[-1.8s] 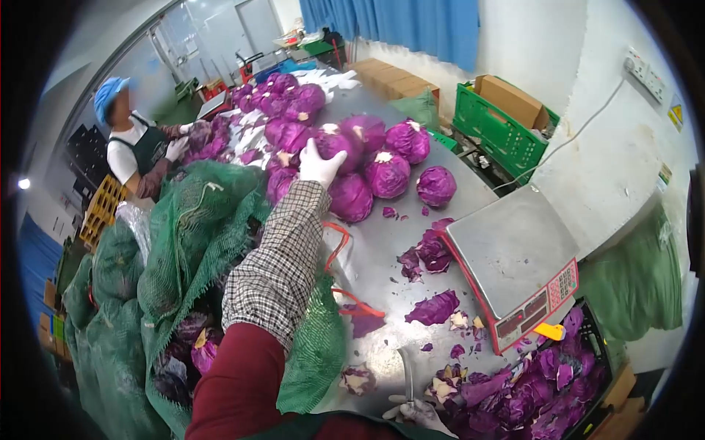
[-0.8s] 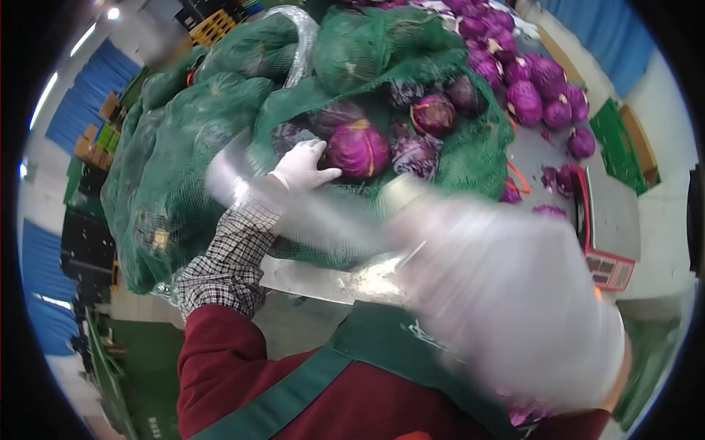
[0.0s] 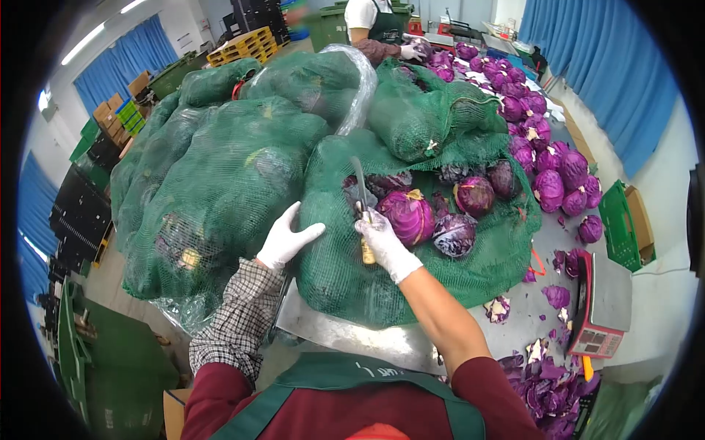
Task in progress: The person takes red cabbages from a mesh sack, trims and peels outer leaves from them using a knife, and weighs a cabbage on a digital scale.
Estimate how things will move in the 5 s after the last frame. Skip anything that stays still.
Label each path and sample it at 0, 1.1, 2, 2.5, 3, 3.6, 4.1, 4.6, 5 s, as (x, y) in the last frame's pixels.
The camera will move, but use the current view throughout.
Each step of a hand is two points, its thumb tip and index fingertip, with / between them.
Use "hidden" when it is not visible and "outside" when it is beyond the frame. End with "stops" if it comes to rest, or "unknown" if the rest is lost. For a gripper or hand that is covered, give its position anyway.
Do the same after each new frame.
curved knife with wooden handle: (363, 211) (436, 240) (524, 379) (525, 370) (537, 361) (533, 355) (536, 342) (592, 417) (537, 333)
red cabbage with pale stem: (405, 217) (409, 217) (524, 348) (529, 350) (531, 355) (514, 343) (517, 344) (504, 327) (516, 332)
left hand: (320, 228)/(301, 202) (408, 212)/(397, 203) (523, 366)/(545, 314) (528, 369)/(549, 319) (519, 376)/(553, 338) (502, 373)/(530, 317) (509, 371)/(535, 323) (489, 349)/(506, 291) (502, 362)/(529, 303)
right hand: (353, 225)/(353, 208) (420, 244)/(421, 241) (511, 381)/(510, 379) (516, 385)/(518, 384) (533, 368)/(535, 361) (526, 366)/(534, 355) (535, 346)/(536, 342) (588, 410)/(602, 410) (519, 349)/(530, 343)

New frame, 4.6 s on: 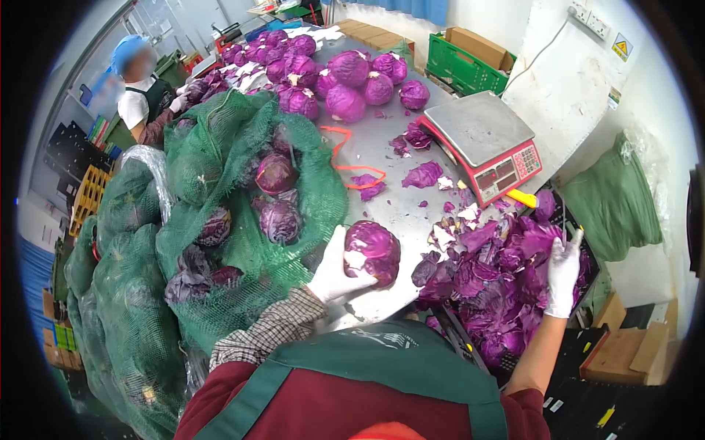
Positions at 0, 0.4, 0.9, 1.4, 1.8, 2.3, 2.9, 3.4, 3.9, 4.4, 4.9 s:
curved knife with wooden handle: (565, 240) (403, 233) (462, 249) (435, 243) (414, 250) (419, 237) (414, 251) (409, 246) (421, 242) (410, 242) (403, 236)
red cabbage with pale stem: (370, 253) (383, 249) (376, 253) (390, 252) (388, 251) (360, 264) (370, 267) (367, 250) (367, 250) (370, 259) (372, 280)
left hand: (370, 283)/(339, 227) (393, 283)/(367, 218) (376, 289)/(346, 224) (396, 288)/(375, 222) (404, 282)/(380, 225) (359, 268)/(341, 233) (375, 272)/(353, 234) (242, 354)/(308, 367) (249, 227)/(290, 225) (380, 275)/(347, 233) (385, 289)/(365, 235)
right hand: (552, 238)/(569, 225) (397, 261)/(409, 244) (462, 257)/(461, 258) (437, 261)/(437, 252) (413, 254)/(419, 240) (422, 250)/(422, 242) (400, 269)/(408, 254) (403, 262)/(403, 254) (418, 258)/(417, 253) (407, 257)/(408, 256) (401, 256)/(405, 248)

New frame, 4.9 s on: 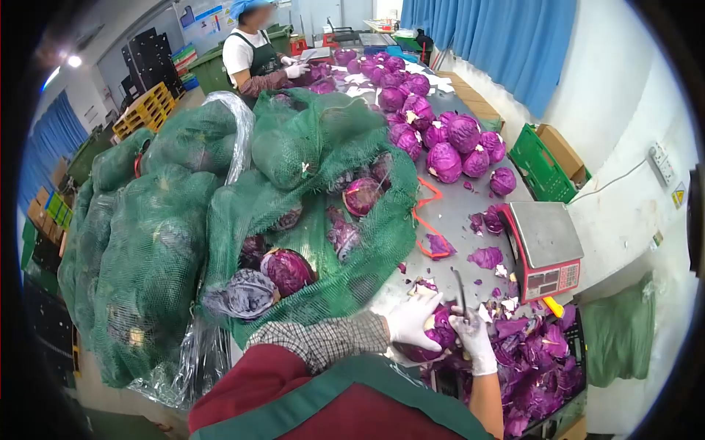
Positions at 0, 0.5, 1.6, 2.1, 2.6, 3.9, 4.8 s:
curved knife with wooden handle: (463, 305) (489, 323) (487, 315) (555, 344) (460, 313) (472, 324) (497, 323)
red cabbage with pale stem: (427, 332) (426, 321) (450, 333) (433, 312) (438, 318) (460, 324) (473, 330)
left hand: (435, 344)/(436, 292) (429, 333)/(425, 287) (439, 360)/(450, 306) (423, 337)/(431, 279) (429, 341)/(445, 289) (459, 352)/(455, 295) (471, 350)/(476, 304)
right hand: (455, 320)/(459, 315) (479, 333)/(479, 329) (483, 324)/(481, 325) (548, 340)/(556, 338) (447, 327)/(459, 318) (469, 339)/(478, 328) (493, 331)/(485, 335)

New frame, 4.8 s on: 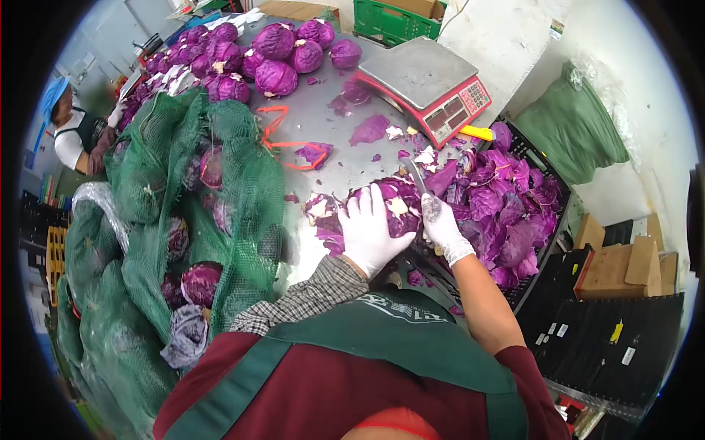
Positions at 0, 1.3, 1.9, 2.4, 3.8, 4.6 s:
curved knife with wooden handle: (419, 185) (460, 200) (390, 191) (422, 186) (381, 169) (429, 181)
red cabbage with pale stem: (389, 211) (324, 241) (364, 208) (349, 213) (384, 195) (355, 246)
left hand: (406, 232)/(371, 184) (312, 240)/(314, 225) (372, 238)/(345, 181) (348, 240)/(329, 181) (400, 206)/(361, 163) (364, 260)/(322, 208)
right hand: (420, 196)/(417, 205) (468, 185)/(465, 189) (376, 212)/(388, 188) (410, 197)/(417, 198) (390, 180)/(393, 174) (431, 200)/(430, 191)

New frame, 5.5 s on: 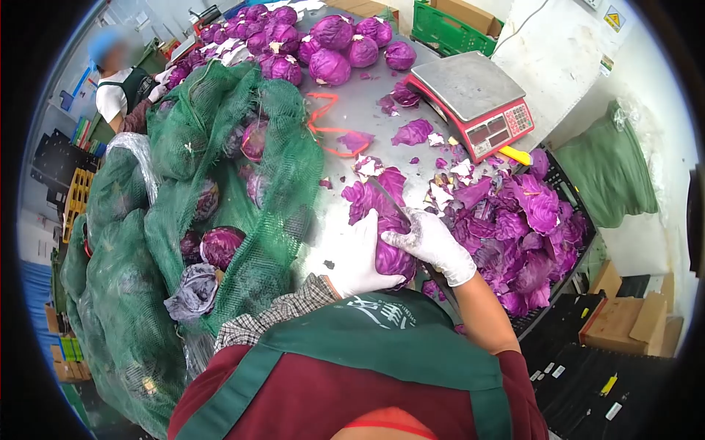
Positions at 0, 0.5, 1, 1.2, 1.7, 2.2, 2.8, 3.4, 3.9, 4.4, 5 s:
curved knife with wooden handle: (399, 207) (432, 200) (498, 200) (547, 198) (478, 180) (435, 183) (429, 182) (486, 183) (405, 191) (404, 150) (447, 172)
red cabbage with pale stem: (391, 249) (372, 249) (351, 219) (385, 194) (386, 197) (387, 201) (390, 200) (388, 181) (383, 173) (376, 172) (354, 144)
large purple cabbage leaf: hidden (410, 229) (441, 236) (483, 227) (533, 199) stops
left hand: (400, 280)/(372, 212) (373, 283)/(349, 209) (329, 211)/(342, 196) (346, 180)/(377, 175) (379, 185)/(374, 174) (385, 188)/(374, 178) (398, 185)/(383, 173) (362, 158)/(400, 158) (356, 159)/(389, 159) (360, 153)/(384, 154) (330, 127)/(351, 125)
right hand: (388, 238)/(400, 212) (419, 216)/(426, 204) (480, 214)/(485, 203) (529, 210)/(534, 199) (475, 195)/(478, 180) (427, 202)/(424, 193) (415, 204)/(420, 186) (470, 206)/(481, 183) (413, 211)/(414, 204) (403, 167)/(401, 151) (435, 181)/(433, 170)

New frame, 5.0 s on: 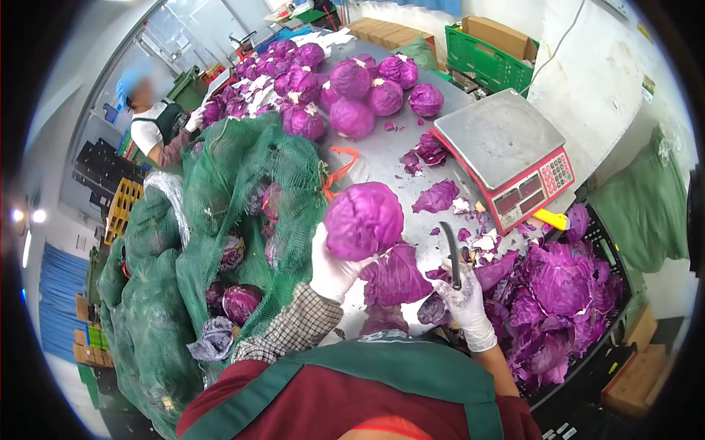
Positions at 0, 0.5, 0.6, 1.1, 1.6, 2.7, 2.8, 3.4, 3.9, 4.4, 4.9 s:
curved knife with wooden handle: (454, 266) (465, 230) (464, 228) (447, 237) (416, 248) (410, 247) (401, 258) (282, 296) (275, 296) (266, 280) (272, 256)
red cabbage with pale stem: (363, 221) (404, 239) (405, 238) (371, 229) (292, 104) (300, 124) stops
dark red cabbage: (242, 304) (242, 304) (242, 304) (242, 304) (242, 304) (242, 304) (242, 304) (242, 304) (242, 304) (243, 304) (251, 273)
green mesh sack: (256, 251) (256, 251) (256, 251) (256, 251) (256, 251) (256, 251) (256, 251) (256, 251) (239, 290) (226, 286) (226, 286)
left hand: (323, 223)/(354, 209) (345, 243)/(377, 206) (349, 232)/(380, 206) (318, 202)/(351, 189) (285, 88)/(268, 95) (284, 125)/(260, 110) (233, 157)/(213, 147) (213, 344)/(192, 334) (190, 317)/(186, 307) (223, 307)/(232, 306) (234, 292)/(224, 261)
right hand: (438, 278)/(439, 263) (450, 248)/(440, 212) (442, 249)/(442, 210) (434, 240)/(428, 220) (406, 269)/(398, 269) (399, 270)/(394, 269) (392, 281)/(387, 278) (284, 321)/(280, 311) (274, 310)/(276, 302) (263, 294)/(267, 288) (262, 268)/(264, 253)

